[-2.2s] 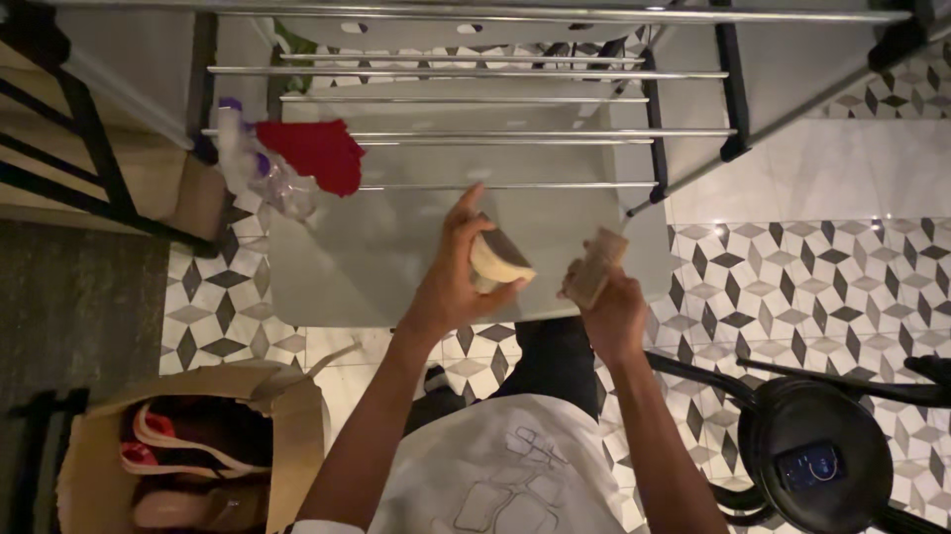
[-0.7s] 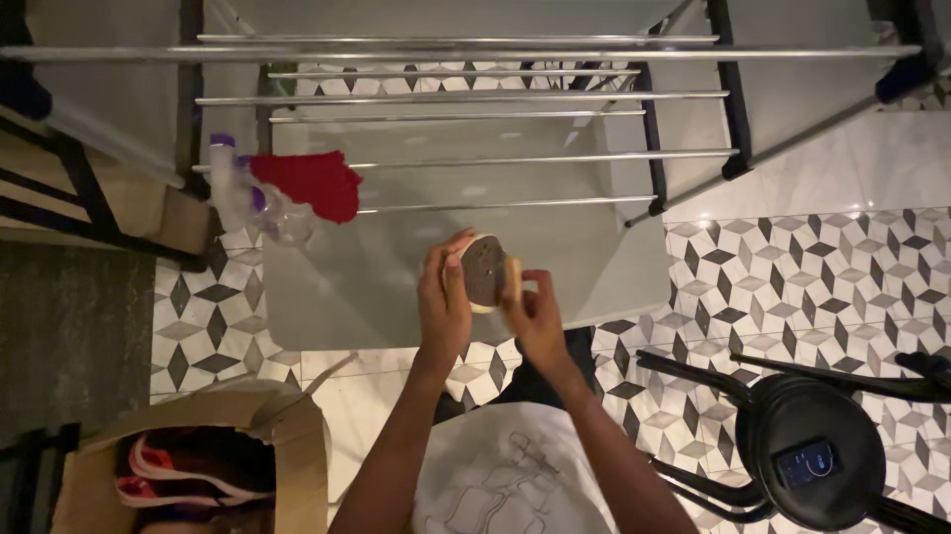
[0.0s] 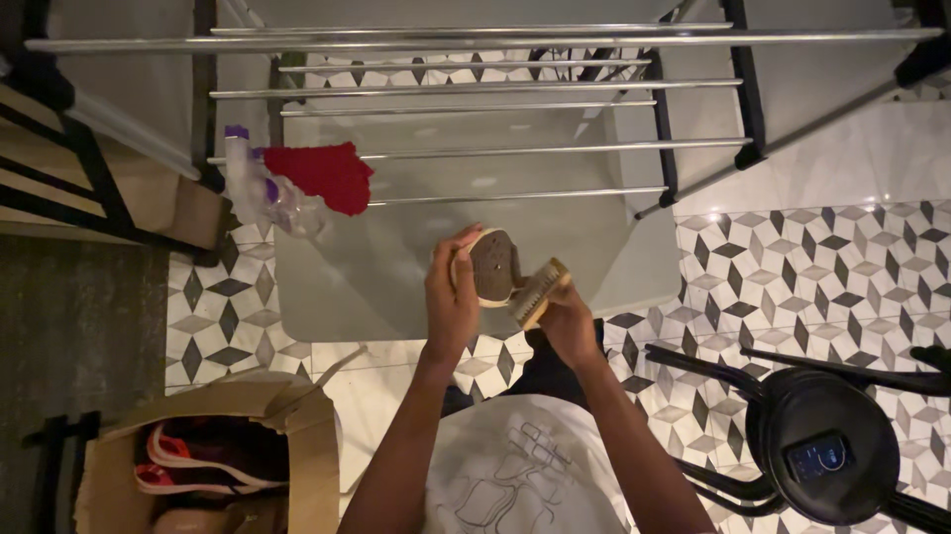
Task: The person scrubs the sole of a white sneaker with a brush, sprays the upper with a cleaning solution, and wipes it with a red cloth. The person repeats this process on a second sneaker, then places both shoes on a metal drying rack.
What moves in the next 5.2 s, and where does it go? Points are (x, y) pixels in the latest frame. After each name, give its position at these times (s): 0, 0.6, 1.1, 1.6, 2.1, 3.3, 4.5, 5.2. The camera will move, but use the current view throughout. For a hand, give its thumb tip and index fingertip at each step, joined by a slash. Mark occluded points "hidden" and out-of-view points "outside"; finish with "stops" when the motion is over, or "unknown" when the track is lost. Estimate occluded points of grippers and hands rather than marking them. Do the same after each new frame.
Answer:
wooden scrub brush: (538, 292) (525, 300) (527, 297) (506, 275) (517, 249) (528, 252) (523, 245) (506, 254)
left hand: (462, 251)/(475, 240) (466, 253)/(479, 241) (462, 252)/(477, 240) (463, 257)/(493, 242) (470, 264)/(492, 251) (498, 239)/(509, 230) (475, 231)/(489, 221) (458, 240)/(479, 228)
right hand: (551, 290)/(542, 270) (498, 302)/(506, 266) (508, 294)/(514, 277) (507, 284)/(512, 258) (509, 249)/(523, 247) (533, 231)/(542, 242) (516, 221)/(529, 233) (512, 236)/(522, 240)

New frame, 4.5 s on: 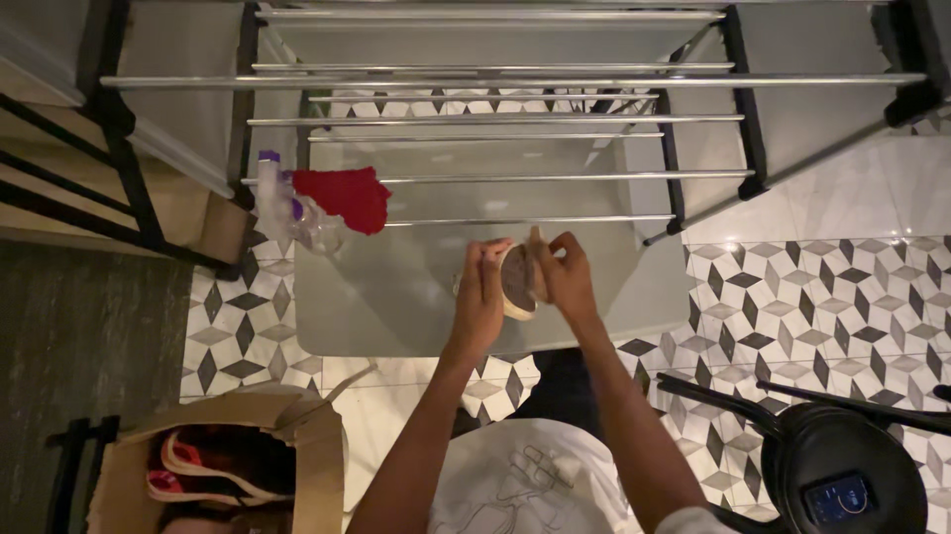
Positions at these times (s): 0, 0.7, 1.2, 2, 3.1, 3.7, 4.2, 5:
white sneaker with brown sole: (513, 280) (501, 286) (499, 282) (495, 281) (488, 274) (497, 297) (490, 295) (471, 289)
wooden scrub brush: (535, 267) (518, 276) (518, 279) (528, 280) (502, 311) (523, 294) (520, 287) (518, 289)
left hand: (488, 254)/(502, 244) (472, 262)/(492, 250) (468, 259)/(494, 251) (456, 253)/(480, 246) (457, 256)/(480, 246) (466, 264)/(481, 254) (458, 269)/(474, 259) (456, 273)/(441, 259)
right hand: (528, 243)/(542, 256) (524, 258)/(534, 262) (524, 270)/(535, 265) (526, 261)/(542, 274) (504, 298)/(514, 287) (516, 276)/(521, 279) (519, 269)/(525, 274) (516, 271)/(525, 289)

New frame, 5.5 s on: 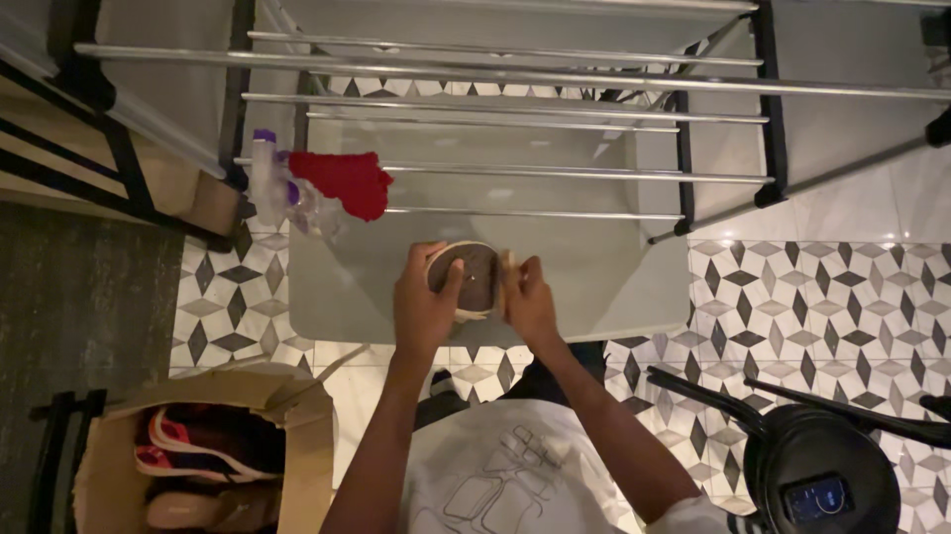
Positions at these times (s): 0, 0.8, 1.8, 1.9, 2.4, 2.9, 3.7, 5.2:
white sneaker with brown sole: (465, 280) (467, 282) (476, 282) (476, 285) (459, 282) (458, 296) (464, 298) (457, 303)
wooden scrub brush: (505, 285) (515, 294) (535, 290) (528, 292) (519, 288) (512, 288) (528, 284) (521, 289)
left hand: (459, 261)/(441, 247) (446, 260)/(429, 246) (451, 264)/(434, 252) (449, 265)/(431, 251) (425, 264)/(408, 252) (429, 289)/(412, 275) (430, 295)/(412, 281) (425, 303)/(407, 288)
right hand: (515, 262)/(524, 277) (520, 275)/(533, 282) (525, 289)/(537, 277) (526, 290)/(544, 276) (516, 277)/(531, 288) (524, 290)/(522, 261) (526, 276)/(536, 265) (518, 270)/(531, 280)

